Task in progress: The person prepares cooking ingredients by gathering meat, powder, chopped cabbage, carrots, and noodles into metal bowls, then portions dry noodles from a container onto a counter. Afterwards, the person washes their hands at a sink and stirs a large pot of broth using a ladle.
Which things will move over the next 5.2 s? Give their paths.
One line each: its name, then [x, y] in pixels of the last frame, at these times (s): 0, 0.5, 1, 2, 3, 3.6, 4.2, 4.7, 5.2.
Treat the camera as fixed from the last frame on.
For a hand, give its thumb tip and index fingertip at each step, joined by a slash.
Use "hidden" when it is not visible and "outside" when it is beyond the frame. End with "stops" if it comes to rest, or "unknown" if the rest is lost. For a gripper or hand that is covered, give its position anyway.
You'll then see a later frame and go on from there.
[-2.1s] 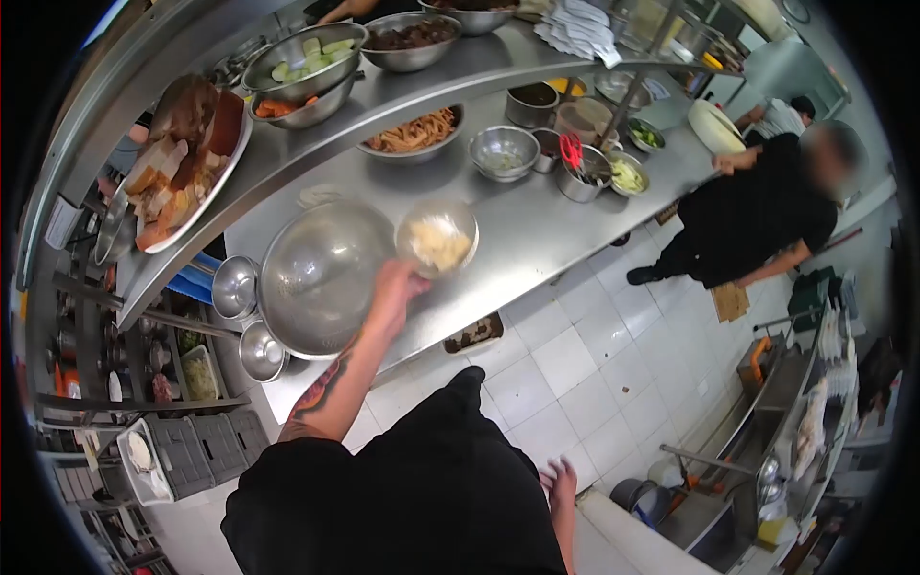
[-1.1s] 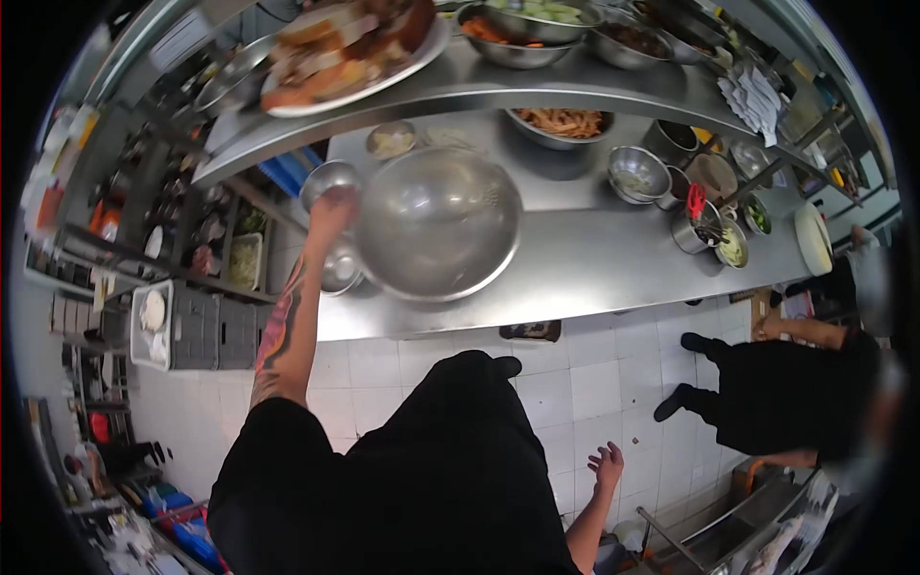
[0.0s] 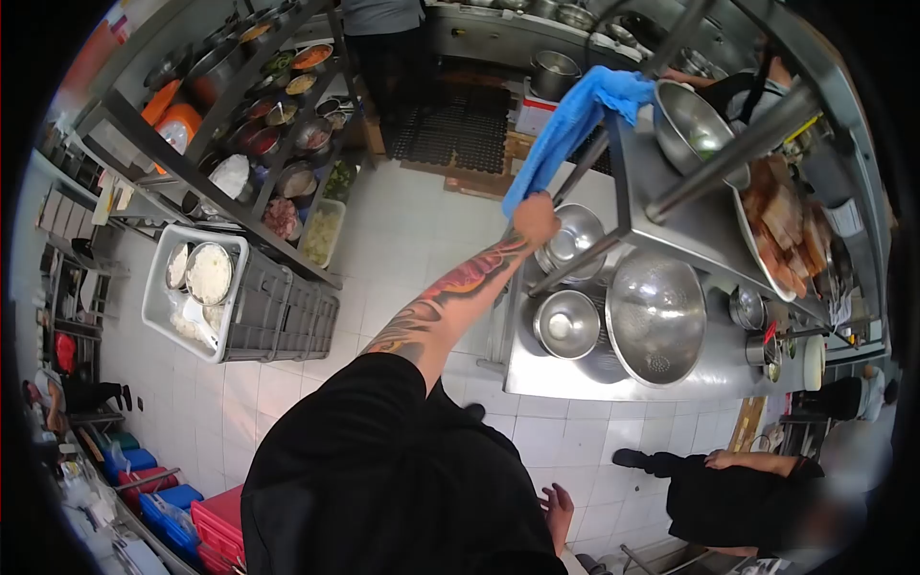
small steel bowl: [572, 237] [585, 225] [469, 232] [396, 270] [357, 248] [358, 247] [357, 225] [376, 200] [390, 190]
handful of chopped cabbage: hidden hidden hidden [318, 243] [355, 241] [357, 240] [356, 217] [376, 192] [390, 183]
small clump of cabbage pieces: hidden hidden hidden hidden [322, 231] [319, 235] [344, 216] [355, 184] [365, 169]
left hand: [549, 213]/[545, 203] [568, 212]/[575, 208] [433, 229]/[436, 223] [328, 247]/[320, 239] [329, 231]/[323, 228] [323, 231]/[318, 232] [348, 216]/[343, 210] [352, 183]/[355, 187] [362, 169]/[362, 172]
right hand: [555, 488]/[556, 481] [531, 391]/[534, 375] [439, 252]/[446, 250] [398, 262]/[401, 263] [364, 241]/[366, 242] [365, 241]/[368, 241] [365, 219]/[367, 218] [388, 195]/[389, 195] [400, 187]/[401, 188]

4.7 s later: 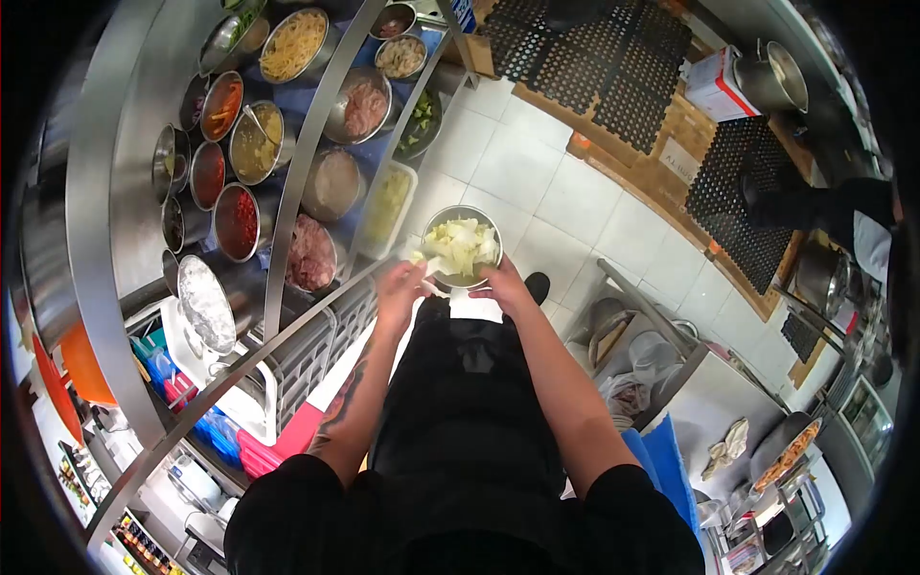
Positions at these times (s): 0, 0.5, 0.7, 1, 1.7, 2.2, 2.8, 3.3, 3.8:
small steel bowl: [461, 246] [486, 244] [499, 244] [541, 251] [529, 175] [464, 43] outside [493, 90] [477, 180]
handful of chopped cabbage: [463, 244] [488, 244] [501, 244] [541, 251] [526, 173] [461, 41] outside [517, 90] [465, 173]
small clump of cabbage pieces: [425, 264] [445, 264] [434, 261] [393, 210] hidden hidden hidden hidden hidden
handful of shredded carrots: hidden hidden hidden hidden hidden outside outside [515, 98] [481, 187]
left hand: [421, 262]/[425, 267] [439, 267]/[439, 266] [418, 259]/[422, 258] [377, 241]/[381, 238] [308, 39]/[312, 24] outside outside [527, 128]/[512, 57] [314, 151]/[303, 146]
right hand: [480, 269]/[483, 246] [502, 271]/[504, 249] [514, 272]/[516, 250] [552, 277]/[555, 255] [552, 214]/[547, 188] [501, 72]/[498, 55] [486, 5]/outside [523, 129]/[520, 103] [498, 200]/[493, 189]

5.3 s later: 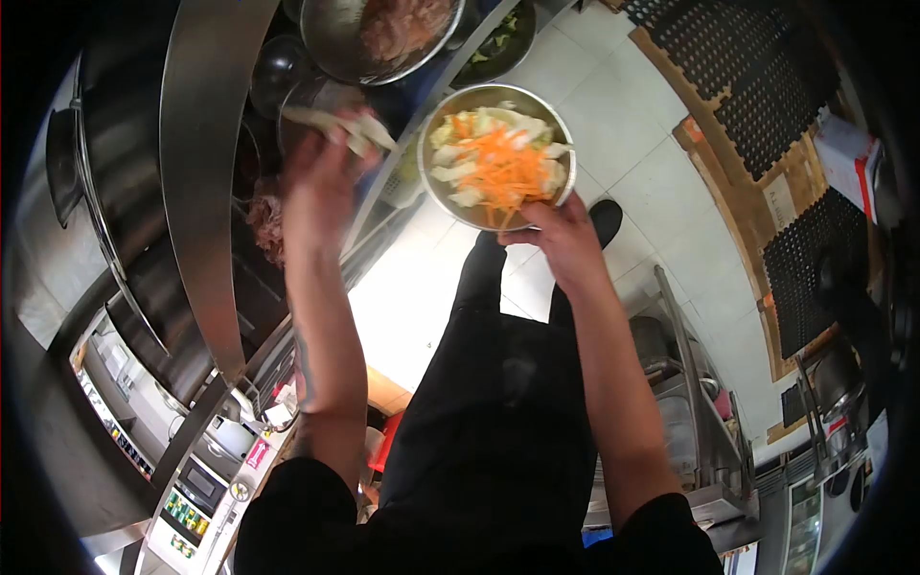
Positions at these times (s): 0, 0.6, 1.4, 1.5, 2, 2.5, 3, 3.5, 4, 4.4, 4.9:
small steel bowl: [497, 157] [482, 167] [466, 176] [471, 176] [526, 175] [562, 174] [547, 151] [550, 156] [633, 460] [526, 561] [520, 564]
handful of chopped cabbage: [482, 141] [497, 139] [472, 148] [465, 152] [517, 157] [552, 153] [536, 133] [541, 135] [655, 459] [539, 566] [525, 567]
handful of shredded carrots: [506, 167] [495, 179] [483, 192] [482, 193] [534, 194] [565, 192] [551, 171] [555, 175] [620, 460] [513, 555] [513, 558]
pale meat strips: [345, 129] [425, 206] [434, 194] [462, 166] [517, 166] [558, 160] [542, 136] [545, 141] hidden hidden hidden
left hand: [333, 125]/[344, 109] [420, 196]/[422, 164] [443, 212]/[430, 202] [367, 185]/[366, 180] [277, 15]/[273, 6] [322, 4]/outside [320, 6]/outside [291, 39]/[282, 28] [603, 460]/[653, 437] outside [547, 539]/[555, 515]
right hand: [527, 200]/[531, 168] [516, 214]/[515, 173] [500, 218]/[501, 179] [504, 215]/[506, 186] [553, 214]/[550, 188] [587, 210]/[587, 182] [575, 190]/[573, 162] [577, 197]/[573, 171] [590, 447]/[616, 401] [511, 553]/[533, 538] outside/[502, 561]

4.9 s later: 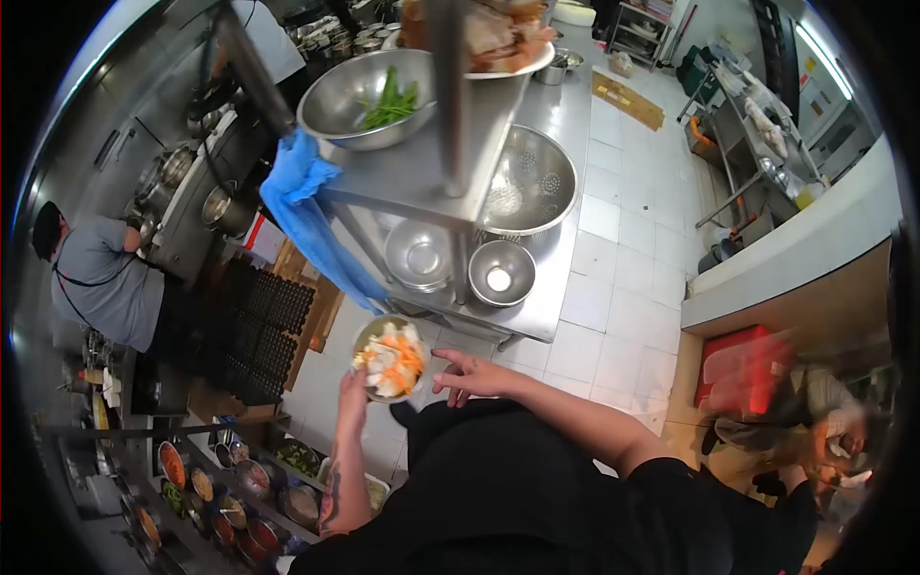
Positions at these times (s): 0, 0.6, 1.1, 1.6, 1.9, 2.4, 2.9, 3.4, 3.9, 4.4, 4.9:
small steel bowl: [390, 358] hidden hidden [372, 182] [372, 182] [372, 182] [372, 182] [372, 182] [372, 182] hidden hidden
small steel bowl: [421, 253] [421, 253] [421, 253] [421, 253] [421, 253] [411, 258] [420, 227] [647, 213] [633, 66] [621, 70] [592, 55]
handful of chopped cabbage: [385, 354] hidden hidden [369, 182] [369, 182] [369, 182] [369, 182] hidden hidden hidden hidden
handful of shredded carrots: [398, 364] hidden hidden [374, 184] [374, 184] [374, 184] [374, 184] [374, 184] hidden hidden hidden
left hand: [358, 362]/[364, 362] [304, 238]/[310, 235] [327, 242]/[330, 243] [346, 312]/[353, 307] [384, 278]/[372, 278] [373, 293]/[369, 301] [386, 287]/[373, 292] [621, 229]/[619, 233] [620, 78]/[619, 79] [592, 55]/[587, 54] [567, 60]/[559, 55]
right hand: [436, 373]/[431, 359] [564, 325]/[556, 316] [577, 356]/[570, 350] [645, 325]/[636, 325] [679, 296]/[671, 295] [671, 246]/[665, 241] [724, 290]/[722, 294] [681, 159]/[679, 163] [641, 65]/[633, 71] [627, 74]/[624, 78] [594, 63]/[591, 67]

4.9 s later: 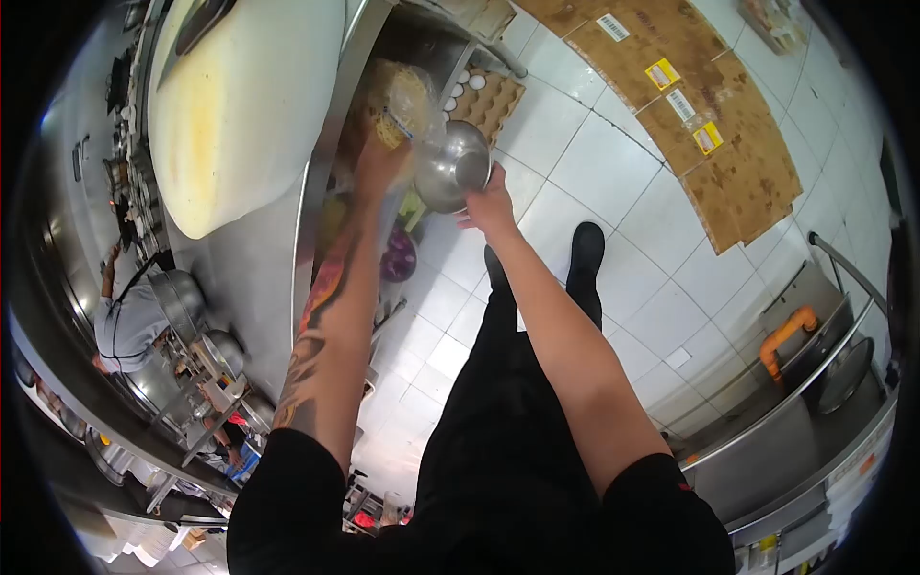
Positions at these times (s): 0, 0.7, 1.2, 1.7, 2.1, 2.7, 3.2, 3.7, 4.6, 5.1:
small steel bowl: [451, 165] [435, 184] [414, 168] [415, 167] [437, 175] [426, 182] [380, 172] [385, 190] stops
handful of thick noodles: [385, 122] [385, 123] [363, 140] [378, 173] [439, 172] [428, 175] [389, 160] [397, 186] [401, 178] [402, 178]
left hand: [399, 137]/[375, 117] [390, 136]/[375, 113] [352, 147]/[336, 140] [364, 187]/[361, 183] [390, 173]/[390, 173] [377, 131]/[390, 127] [384, 152]/[365, 143] [374, 149]/[359, 134] [362, 154]/[360, 147] [360, 152]/[363, 149]
right hand: [467, 186]/[488, 160] [460, 212]/[487, 167] [423, 184]/[459, 143] [421, 183]/[448, 156] [458, 198]/[474, 164] [452, 199]/[461, 172] [399, 187]/[413, 170] [369, 156]/[351, 140] [367, 155]/[357, 140] [338, 146]/[316, 126]

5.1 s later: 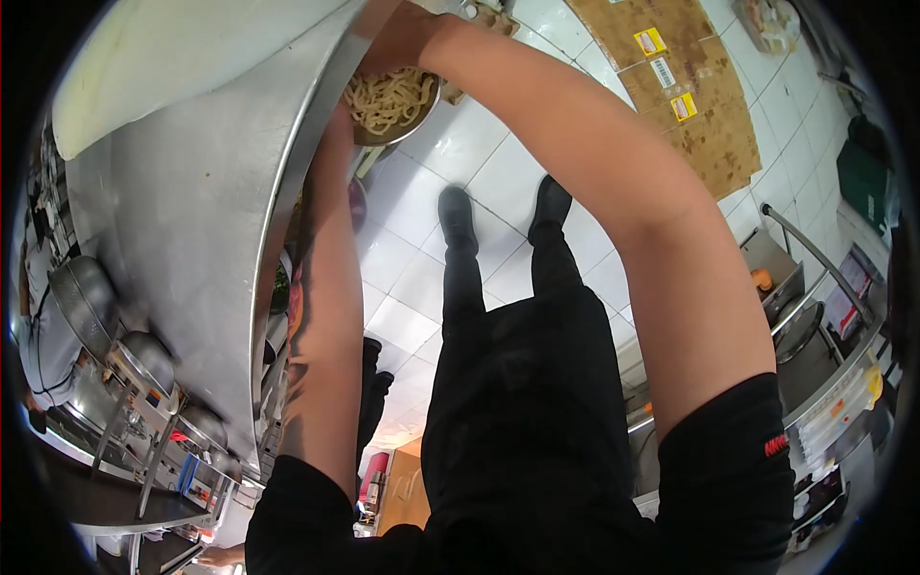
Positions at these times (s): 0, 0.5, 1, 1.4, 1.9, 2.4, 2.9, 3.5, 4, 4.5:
small steel bowl: [391, 102] [398, 99] [413, 128] [436, 371] [440, 516] [400, 536] [330, 529] [286, 514] [270, 494] [233, 515]
handful of thick noodles: [388, 99] [396, 93] [411, 123] [431, 367] [439, 516] [399, 536] [331, 529] [286, 515] [270, 493] [233, 515]
left hand: [338, 61]/[338, 60] [369, 82]/[371, 75] [384, 185]/[396, 140] [395, 409]/[358, 379] [444, 557]/[412, 560] [396, 559]/[383, 559] [339, 542]/[333, 542] [296, 523]/[295, 516] [278, 501]/[277, 496] [238, 516]/[236, 516]
right hand: [327, 38]/[300, 8] [309, 3]/outside [454, 150]/[443, 125] [485, 359]/[468, 317] [454, 527]/[438, 504] [400, 542]/[389, 529] [325, 520]/[321, 510] [274, 510]/[274, 503] [257, 498]/[259, 498] [246, 482]/[247, 479]

